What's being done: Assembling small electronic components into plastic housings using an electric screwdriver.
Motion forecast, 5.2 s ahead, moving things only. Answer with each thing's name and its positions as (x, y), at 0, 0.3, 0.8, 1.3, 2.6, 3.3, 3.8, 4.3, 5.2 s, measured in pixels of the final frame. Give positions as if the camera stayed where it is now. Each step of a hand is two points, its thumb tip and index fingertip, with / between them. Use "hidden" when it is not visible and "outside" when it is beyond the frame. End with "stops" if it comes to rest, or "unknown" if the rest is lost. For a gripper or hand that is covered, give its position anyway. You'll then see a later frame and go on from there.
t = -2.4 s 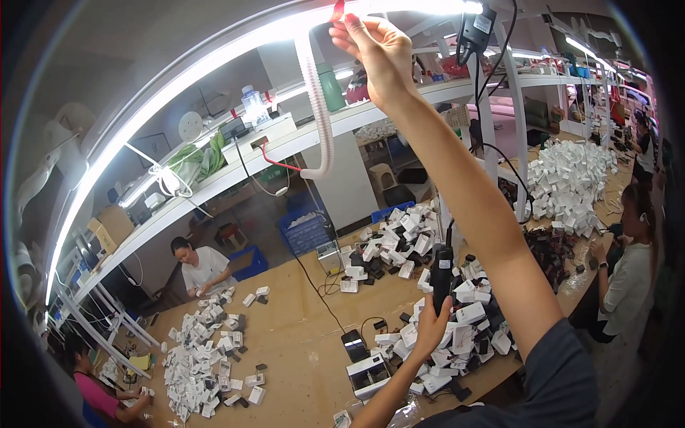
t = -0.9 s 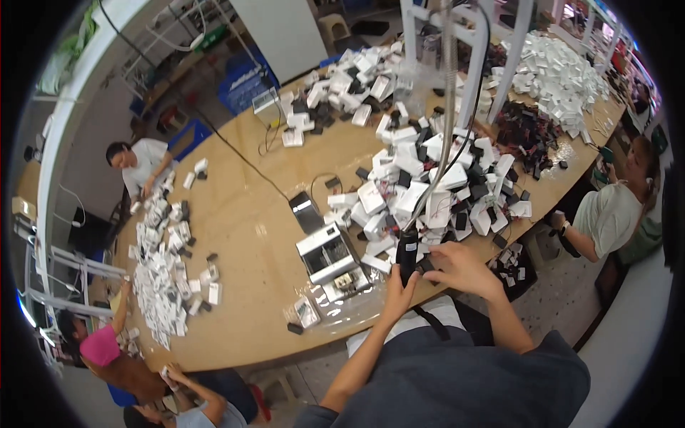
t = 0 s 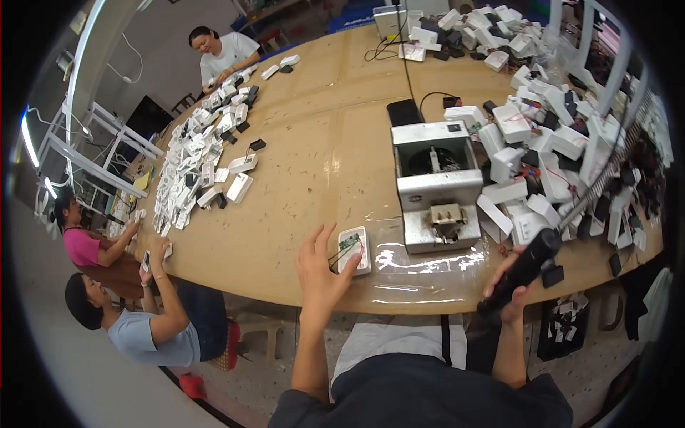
black electric screwdriver: (519, 273) (521, 252) (516, 243) (536, 262) (511, 190) (485, 174) (507, 176) (522, 229) (586, 224)
white plastic housing with wired circuit board: (354, 251) (356, 250) (356, 246) (366, 254) (380, 272) (411, 306) (412, 306) (412, 306) (408, 309)
left hand: (352, 253)/(335, 227) (345, 249)/(343, 237) (353, 233)/(350, 224) (371, 246)/(367, 233) (382, 273)/(379, 259) (418, 305)/(417, 293) (418, 306)/(418, 295) (418, 305)/(418, 294) (410, 299)/(407, 291)
right hand: (529, 289)/(513, 248) (546, 265)/(519, 238) (527, 261)/(512, 230) (541, 271)/(528, 239) (526, 221)/(480, 166) (443, 189)/(455, 147) (471, 179)/(470, 148) (459, 233)/(483, 182) (581, 220)/(586, 207)

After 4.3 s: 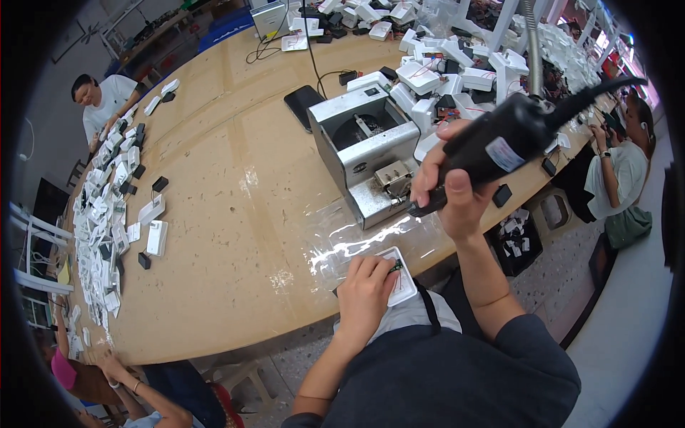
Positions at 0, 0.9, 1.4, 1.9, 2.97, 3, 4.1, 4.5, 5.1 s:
black electric screwdriver: (484, 153) (513, 144) (473, 154) (473, 154) (497, 149) (497, 148) (465, 122) (442, 122) (436, 120)
white plastic housing with wired circuit board: (394, 277) (399, 282) (395, 276) (390, 266) (378, 288) (378, 289) (384, 282) stops
left hand: (397, 274)/(393, 264) (386, 273)/(380, 267) (377, 272)/(372, 266) (377, 274)/(371, 264) (368, 283)/(362, 274) (369, 284)/(364, 275) (386, 280)/(380, 268) stops
right hand: (447, 169)/(437, 123) (511, 140)/(508, 130) (522, 236)/(523, 240) (551, 162)/(548, 166) (483, 111)/(497, 98) (484, 116)/(498, 102) (520, 131)/(439, 84) (479, 145)/(419, 89) (438, 156)/(412, 98)

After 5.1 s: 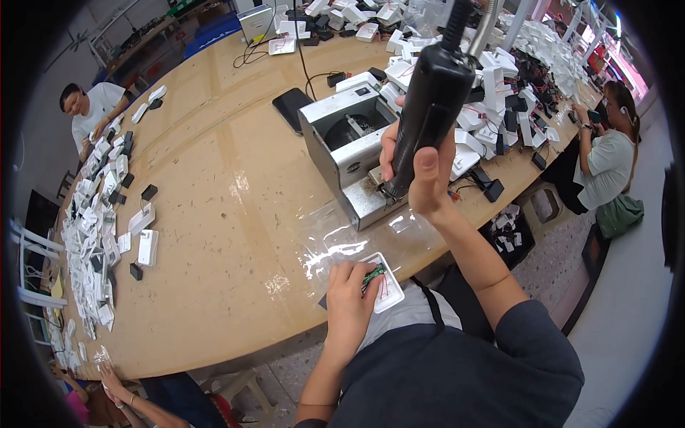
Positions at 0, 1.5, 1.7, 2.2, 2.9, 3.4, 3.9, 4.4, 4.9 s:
black electric screwdriver: (426, 118) (440, 217) (443, 219) (441, 222) (426, 235) (489, 185) (499, 175) (496, 176) (489, 170)
white plastic housing with wired circuit board: (381, 282) (382, 285) (383, 285) (383, 284) (384, 287) (236, 287) (126, 247) stops
white plastic housing with wired circuit board: hidden hidden hidden hidden hidden hidden (411, 74) (397, 17) (320, 292)
right hand: (433, 152)/(402, 97) (454, 270)/(389, 204) (453, 274)/(388, 205) (451, 282)/(386, 209) (435, 284)/(377, 223) (508, 195)/(464, 166) (509, 181)/(483, 157) (508, 178)/(479, 155) (504, 167)/(477, 146)

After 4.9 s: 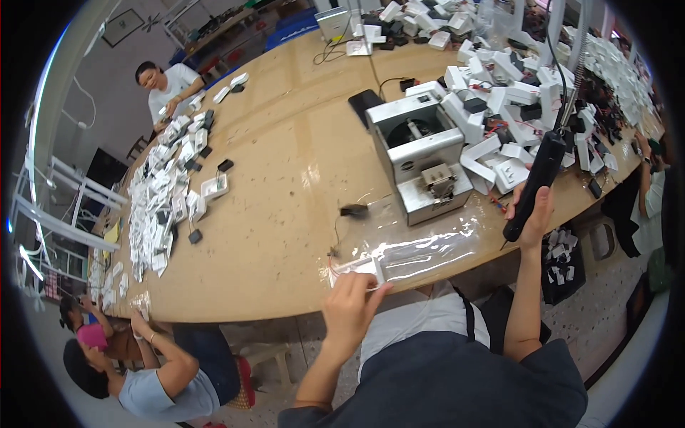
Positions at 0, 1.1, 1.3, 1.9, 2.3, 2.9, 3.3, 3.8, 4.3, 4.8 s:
black electric screwdriver: (534, 187) (508, 182) (511, 166) stops
white plastic housing with wired circuit board: (361, 274) (427, 283) (426, 286) (415, 282) (416, 285) (415, 284) (412, 283) stops
left hand: (381, 283)/(370, 275) (402, 305)/(399, 277) (396, 298)/(399, 280) (398, 278)/(403, 263) (414, 280)/(430, 255) (412, 275)/(414, 259) (406, 275)/(409, 259) (382, 281)/(397, 272) (406, 280)/(407, 263) (405, 277)/(405, 265)
right hand: (549, 187)/(529, 163) (511, 193)/(516, 171) (442, 293)/(454, 266) (427, 306)/(411, 283) (427, 308)/(413, 273) (425, 304)/(417, 267) (423, 303)/(423, 265) (424, 303)/(406, 282) (424, 303)/(414, 273) (502, 216)/(524, 199)

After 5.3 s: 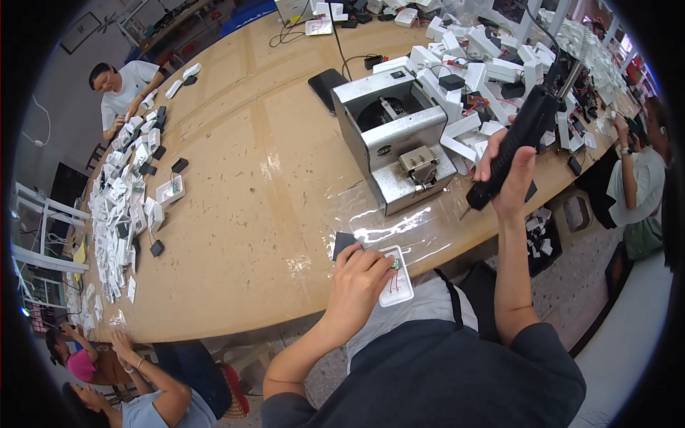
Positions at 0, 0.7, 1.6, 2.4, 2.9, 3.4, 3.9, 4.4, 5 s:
black electric screwdriver: (514, 147) (478, 105) hidden (492, 136) (492, 136) (492, 136) (475, 128) (508, 142) (456, 94)
white plastic housing with wired circuit board: (393, 277) (393, 278) (389, 279) (389, 275) (398, 264) (405, 244) (391, 272) (394, 276) (397, 276)
left hand: (393, 273)/(391, 261) (392, 273)/(390, 262) (389, 273)/(385, 261) (394, 269)/(386, 259) (399, 261)/(392, 254) (402, 260)/(398, 253) (396, 269)/(389, 260) stops
right hand: (535, 146)/(510, 113) (492, 116)/(456, 68) (443, 99)/(463, 60) (559, 416)/(391, 357) unknown

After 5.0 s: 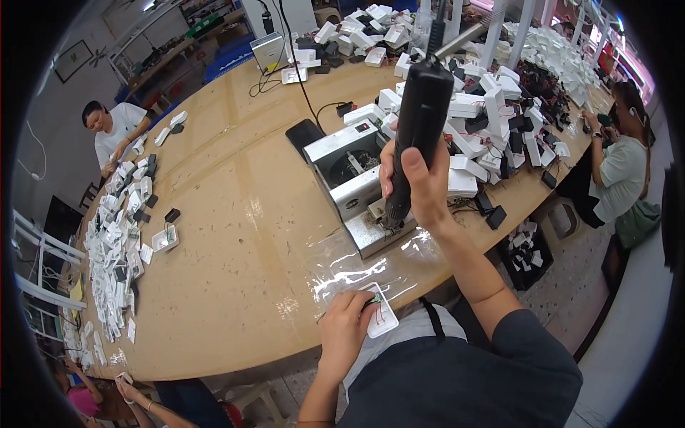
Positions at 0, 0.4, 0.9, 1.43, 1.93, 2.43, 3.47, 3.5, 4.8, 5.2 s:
black electric screwdriver: (415, 139) (413, 146) (405, 168) (411, 155) (442, 195) (416, 241) (463, 211) (458, 215) (400, 264) (496, 207)
white plastic housing with wired circuit board: (378, 311) (377, 311) (377, 311) (378, 309) (378, 309) (380, 313) (357, 315) (359, 314) (374, 313) (223, 303)
left hand: (375, 305)/(370, 296) (374, 305)/(370, 297) (376, 306)/(371, 298) (377, 305)/(372, 296) (376, 305)/(371, 293) (375, 307)/(374, 295) (355, 312)/(352, 301) (356, 312)/(354, 300) (371, 305)/(369, 294) (231, 308)/(226, 295)
right hand: (409, 144)/(391, 123) (401, 164)/(388, 132) (409, 218)/(358, 173) (419, 200)/(369, 156) (437, 255)/(393, 197) (402, 301)/(369, 247) (497, 229)/(438, 195) (492, 232)/(435, 196) (387, 311)/(352, 263) (517, 224)/(477, 187)

